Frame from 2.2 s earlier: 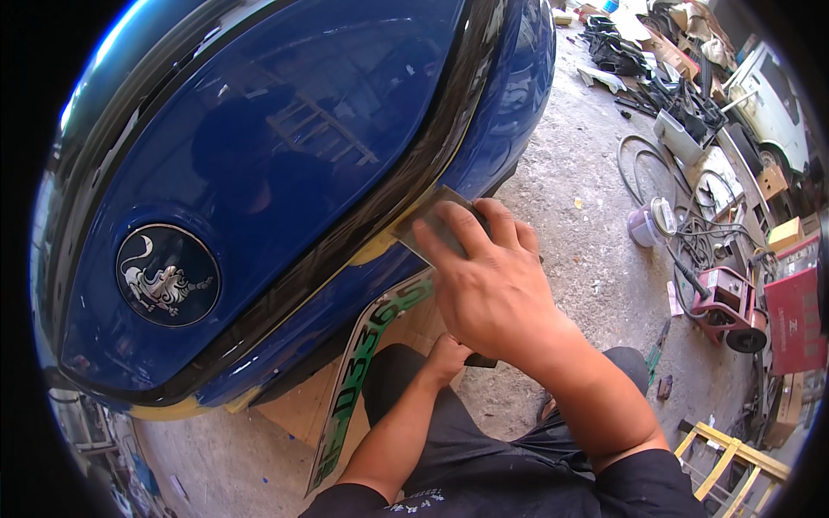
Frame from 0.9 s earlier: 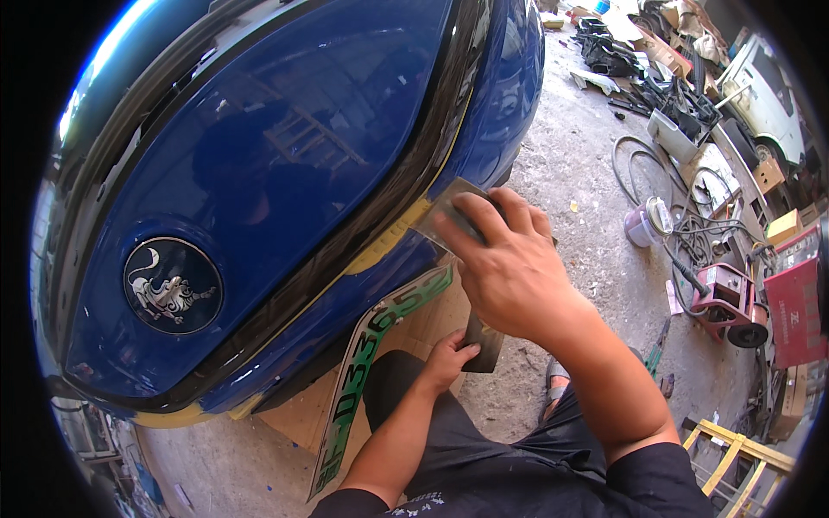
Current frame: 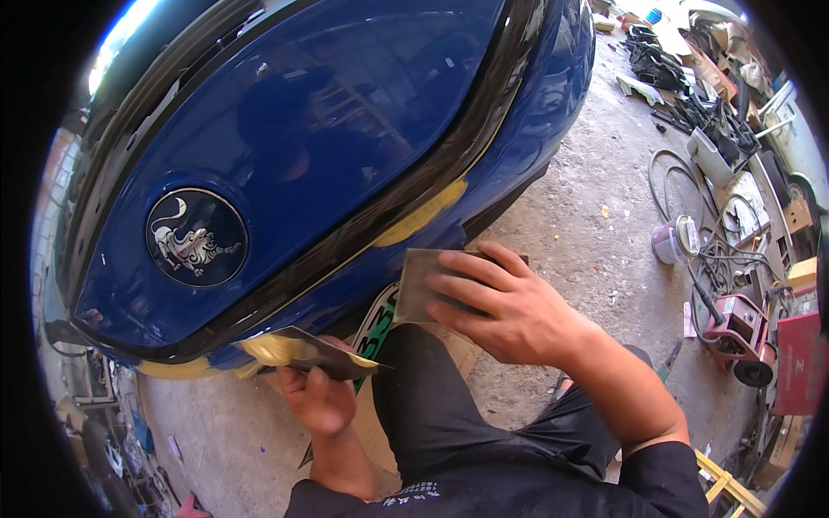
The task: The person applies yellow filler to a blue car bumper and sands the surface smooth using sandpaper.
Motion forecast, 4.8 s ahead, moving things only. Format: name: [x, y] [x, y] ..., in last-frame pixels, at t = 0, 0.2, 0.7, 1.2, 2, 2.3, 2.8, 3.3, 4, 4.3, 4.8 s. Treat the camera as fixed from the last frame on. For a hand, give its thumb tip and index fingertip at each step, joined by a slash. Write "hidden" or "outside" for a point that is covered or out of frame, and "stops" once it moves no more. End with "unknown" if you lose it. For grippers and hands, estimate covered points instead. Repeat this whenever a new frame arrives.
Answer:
metal filler scraper blade: [434, 286] [411, 278] [411, 266] [435, 244] [481, 209] [504, 199] [477, 289] [492, 226] [474, 240] [422, 373] [437, 275]
metal plate with yellow filler: [311, 354] [281, 344] [288, 337] [289, 338] [290, 337] [300, 332] [349, 341] [338, 353] [331, 345] [342, 330] [333, 337]
left hand: [316, 377]/[296, 337] [286, 363]/[264, 326] [293, 358]/[273, 316] [296, 359]/[274, 317] [296, 358]/[274, 314] [304, 356]/[285, 313] [353, 368]/[329, 329] [341, 376]/[322, 339] [333, 371]/[319, 332] [345, 364]/[335, 325] [332, 362]/[319, 325]
right hand: [470, 323]/[444, 306] [448, 316]/[421, 300] [445, 306]/[420, 286] [478, 276]/[448, 261] [523, 232]/[491, 225] [545, 231]/[513, 221] [500, 335]/[480, 299] [479, 261]/[489, 210] [461, 278]/[469, 232] [452, 412]/[420, 365] [433, 314]/[439, 271]

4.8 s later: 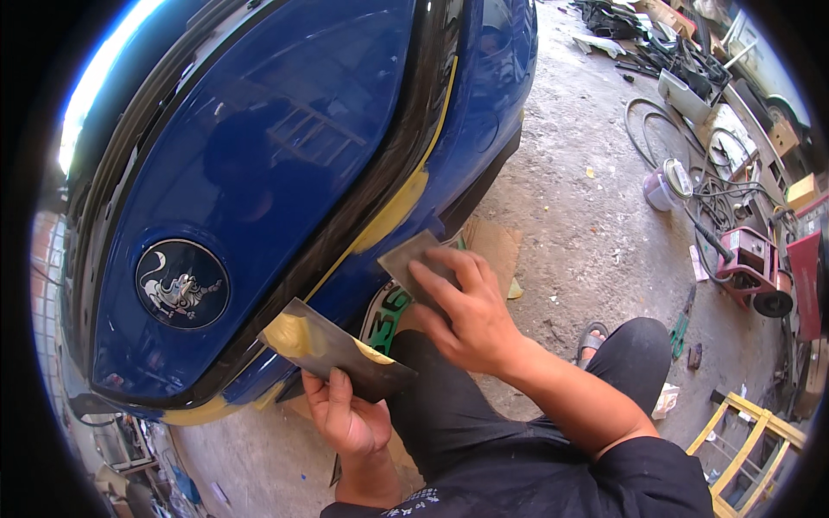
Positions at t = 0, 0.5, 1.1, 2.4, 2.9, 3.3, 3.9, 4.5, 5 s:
metal filler scraper blade: [420, 269] [465, 293] [437, 243] [418, 214] [435, 211] [413, 365] [392, 275] [386, 274] [408, 242]
metal plate with yellow filler: [332, 351] [334, 327] [330, 349] [335, 359] [342, 357] [338, 341] [333, 380] [340, 379] [343, 374]
left hand: [334, 375]/[316, 342] [346, 363]/[320, 325] [344, 382]/[317, 347] [344, 386]/[324, 347] [351, 385]/[328, 345] [356, 374]/[342, 337] [342, 401]/[319, 369] [348, 403]/[328, 371] [353, 399]/[333, 367]
right hand: [425, 309]/[420, 265] [485, 339]/[470, 301] [460, 289]/[441, 246] [436, 264]/[416, 216] [456, 252]/[430, 209] [453, 413]/[412, 380] [434, 311]/[405, 291] [430, 303]/[398, 287] [460, 261]/[416, 257]

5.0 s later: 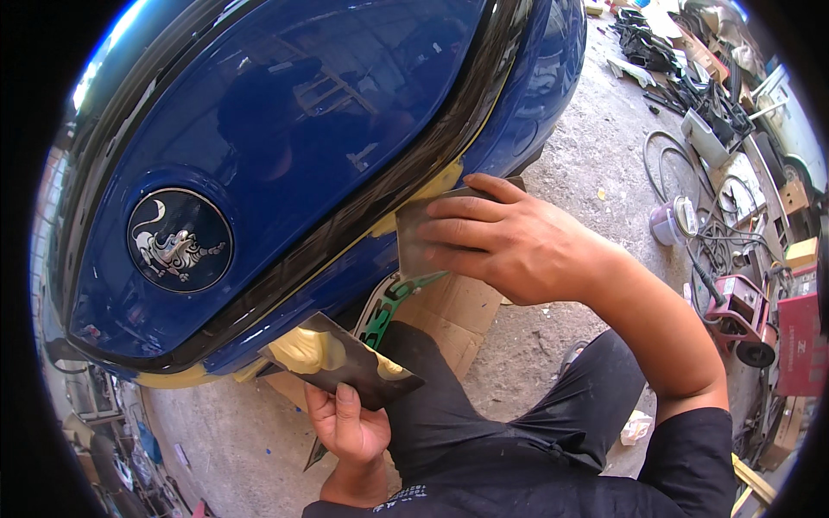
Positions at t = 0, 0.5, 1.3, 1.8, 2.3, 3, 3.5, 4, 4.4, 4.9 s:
metal filler scraper blade: [430, 234] [456, 211] [486, 186] [457, 331] [504, 204] [425, 256] [458, 287] [432, 262] [425, 298] [547, 258]
metal plate with yellow filler: [338, 361] [342, 360] [347, 361] [371, 336] [341, 354] [328, 367] [320, 360] [323, 364] [340, 354] [384, 314]
left hand: [346, 389]/[328, 352] [350, 389]/[324, 349] [353, 392]/[330, 352] [369, 363]/[360, 324] [340, 382]/[327, 338] [330, 392]/[319, 354] [318, 385]/[308, 345] [322, 387]/[312, 349] [339, 379]/[329, 338] [393, 345]/[371, 304]
right hand: [480, 263]/[436, 251] [507, 239]/[470, 225] [535, 210]/[492, 201] [507, 385]/[473, 349] [496, 238]/[507, 187] [411, 296]/[423, 242] [462, 325]/[459, 283] [432, 303]/[437, 261] [431, 353]/[423, 300] [554, 294]/[550, 259]

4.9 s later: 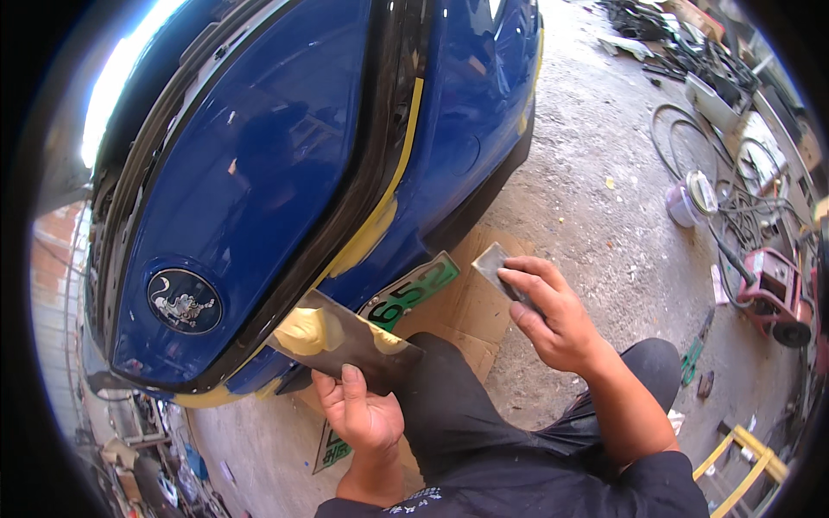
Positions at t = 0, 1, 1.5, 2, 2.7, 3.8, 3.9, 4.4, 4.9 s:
metal filler scraper blade: [505, 275] [579, 230] [571, 153] [552, 132] [523, 100] [523, 103] [522, 98] [552, 105] [540, 115]
metal plate with yellow filler: [342, 342] [525, 289] [507, 158] [506, 184] [484, 208] [486, 210] [488, 210] [506, 196] [528, 152]
left hand: [351, 368]/[331, 334] [548, 318]/[510, 284] [522, 189]/[494, 154] [514, 212]/[494, 172] [494, 228]/[468, 192] [498, 234]/[472, 194] [501, 235]/[474, 194] [516, 216]/[492, 180] [538, 170]/[520, 138]
right hand: [517, 310]/[507, 276] [599, 259]/[586, 234] [578, 170]/[569, 153] [556, 150]/[554, 130] [528, 118]/[517, 103] [527, 120]/[517, 107] [528, 119]/[518, 107] [560, 129]/[550, 115] [546, 141]/[541, 118]

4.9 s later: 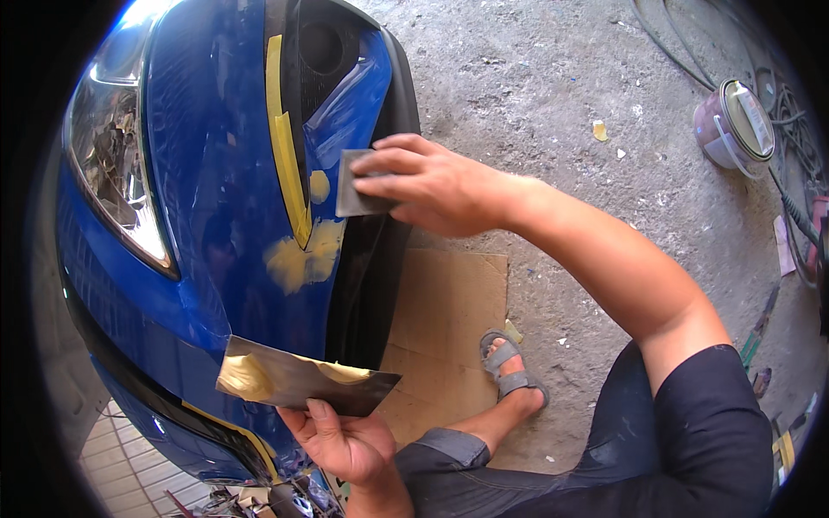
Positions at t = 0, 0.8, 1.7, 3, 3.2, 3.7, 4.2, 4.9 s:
metal filler scraper blade: [364, 181] [362, 171] [342, 135] [505, 337] [513, 406] [485, 397] outside [395, 380]
metal plate with yellow filler: [303, 378] [318, 374] [315, 385] [358, 365] [423, 369] [316, 421] [389, 463] [334, 397]
left hand: [312, 415]/[279, 378] [327, 404]/[296, 370] [326, 412]/[297, 380] [358, 394]/[341, 348] [408, 394]/[399, 342] [369, 462]/[294, 422] [378, 466]/[353, 431] [359, 439]/[322, 402]
right hand: [401, 212]/[365, 191] [393, 194]/[356, 180] [372, 147]/[341, 143] [530, 342]/[489, 299] [510, 391]/[472, 354] [506, 391]/[494, 340] outside [442, 408]/[401, 397]

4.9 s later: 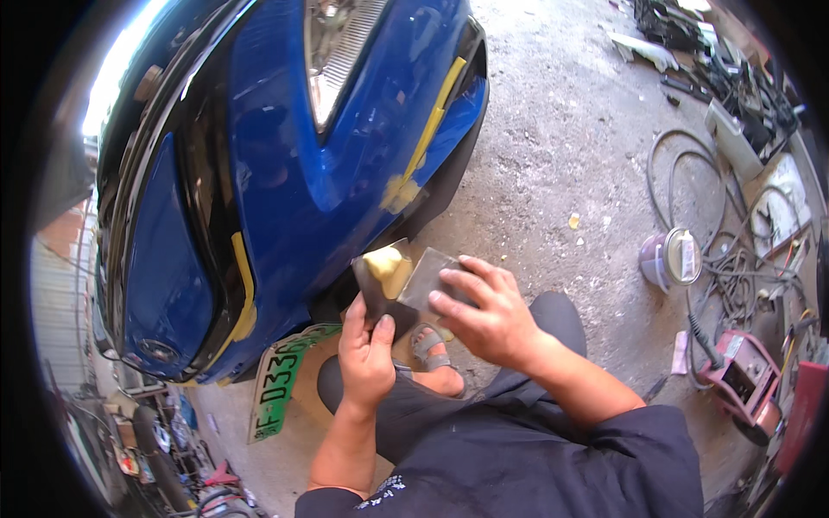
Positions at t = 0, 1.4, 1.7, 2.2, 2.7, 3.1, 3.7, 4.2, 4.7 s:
metal filler scraper blade: [435, 286] [389, 242] [377, 222] [372, 218] [378, 228] [389, 234] [371, 216] [395, 202] [387, 218]
metal plate with yellow filler: [386, 284] [353, 345] [337, 345] [329, 345] [329, 344] [329, 343] [330, 342] [323, 349] [322, 346]
left hand: [386, 321]/[372, 285] [353, 367]/[335, 330] [339, 369]/[315, 330] [329, 368]/[304, 329] [327, 368]/[303, 327] unknown
right hand: [450, 317]/[441, 295] [401, 196]/[390, 204] [375, 209]/[386, 205] [364, 216]/[384, 201] [389, 194]/[393, 198] [400, 190]/[393, 200] [365, 216]/[382, 201] [387, 236]/[401, 191] [386, 258]/[389, 214]

